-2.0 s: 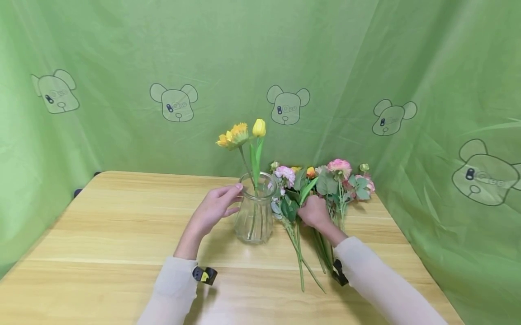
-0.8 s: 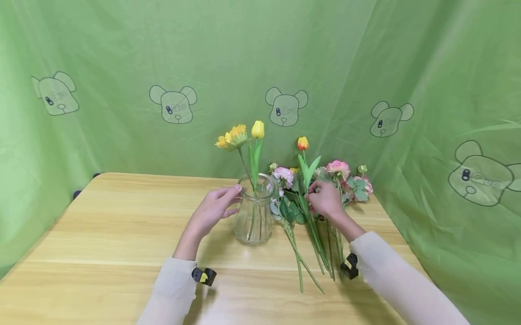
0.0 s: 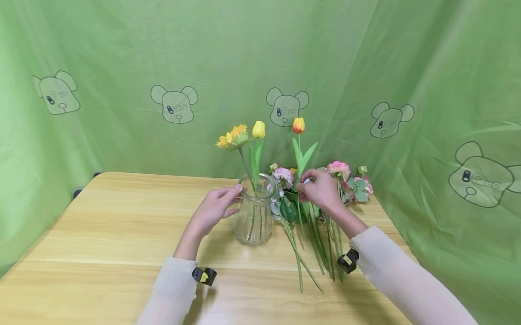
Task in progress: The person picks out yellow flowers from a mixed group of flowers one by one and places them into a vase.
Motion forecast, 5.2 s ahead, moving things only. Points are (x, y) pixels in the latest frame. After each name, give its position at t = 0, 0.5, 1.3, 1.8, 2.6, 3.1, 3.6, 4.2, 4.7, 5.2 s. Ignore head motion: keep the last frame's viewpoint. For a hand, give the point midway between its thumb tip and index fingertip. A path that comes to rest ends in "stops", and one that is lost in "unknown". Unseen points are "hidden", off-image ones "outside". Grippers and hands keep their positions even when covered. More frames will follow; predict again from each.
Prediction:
orange-yellow tulip: (299, 125) (303, 119) (324, 90) (345, 84) (342, 82) (313, 99) (280, 101) (266, 110) (259, 120) (261, 126)
right hand: (310, 184) (308, 178) (314, 152) (318, 141) (307, 140) (288, 157) (276, 166) (273, 176) (272, 180) (276, 174)

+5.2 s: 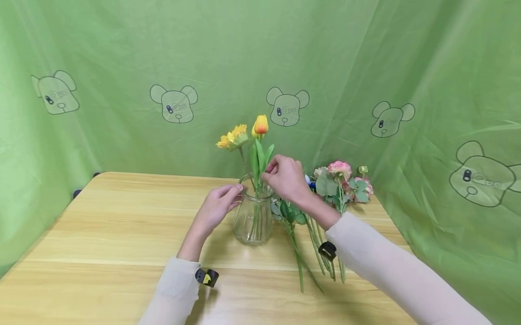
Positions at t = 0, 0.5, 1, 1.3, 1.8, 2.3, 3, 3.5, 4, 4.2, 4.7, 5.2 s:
yellow sunflower with leaves: (294, 170) (294, 170) (294, 170) (294, 170) (294, 170) (294, 170) (296, 170) (296, 168) (298, 165) (300, 162) (304, 155) (310, 141)
right hand: (277, 174) (287, 168) (309, 172) (312, 187) (313, 204) (316, 206) (321, 212) (322, 209) (325, 207) (325, 206) (319, 197) (319, 188)

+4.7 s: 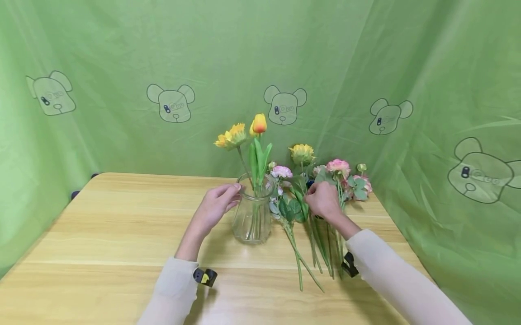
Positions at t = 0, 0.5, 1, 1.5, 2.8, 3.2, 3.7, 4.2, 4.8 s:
yellow sunflower with leaves: (302, 153) (308, 139) (315, 126) (321, 127) (365, 98) (339, 98) (305, 96) (275, 107) (268, 119)
right hand: (318, 195) (318, 186) (315, 176) (314, 174) (326, 139) (307, 150) (286, 160) (273, 172) (270, 181)

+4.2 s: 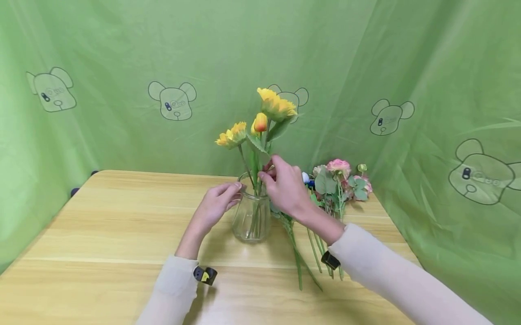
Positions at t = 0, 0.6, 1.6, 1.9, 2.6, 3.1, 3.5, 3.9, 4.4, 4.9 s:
yellow sunflower with leaves: (277, 106) (270, 118) (276, 127) (278, 127) (281, 127) (295, 132) (302, 136) (307, 139) stops
right hand: (274, 171) (271, 180) (271, 181) (273, 175) (281, 173) (291, 171) (300, 174) (317, 179) (319, 198) (320, 215)

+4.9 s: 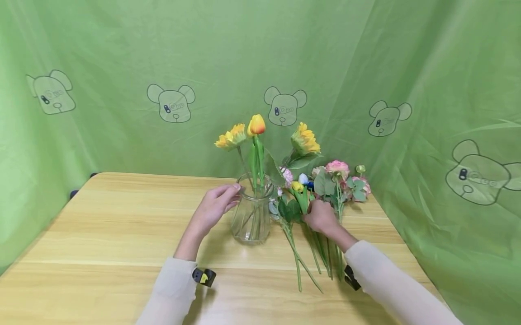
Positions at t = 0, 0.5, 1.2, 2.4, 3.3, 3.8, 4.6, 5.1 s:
yellow tulip: (297, 187) (297, 187) (298, 187) (299, 169) (311, 144) (327, 131) (359, 113) (379, 113)
right hand: (319, 216) (316, 221) (322, 222) (321, 208) (325, 190) (329, 181) (333, 171) (336, 161)

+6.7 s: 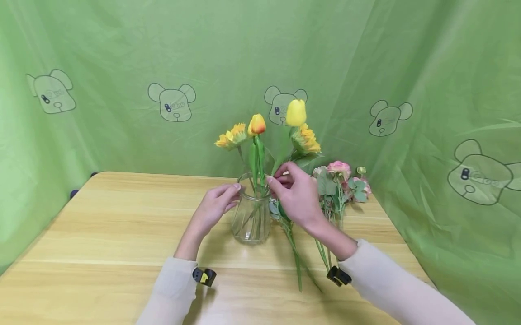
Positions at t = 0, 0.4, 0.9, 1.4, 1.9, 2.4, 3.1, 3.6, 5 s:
yellow tulip: (296, 114) (268, 113) (260, 121) (259, 122) (267, 129) (272, 138) stops
right hand: (282, 178) (272, 178) (270, 182) (270, 181) (271, 180) (271, 180) (283, 184) (294, 190) (280, 200)

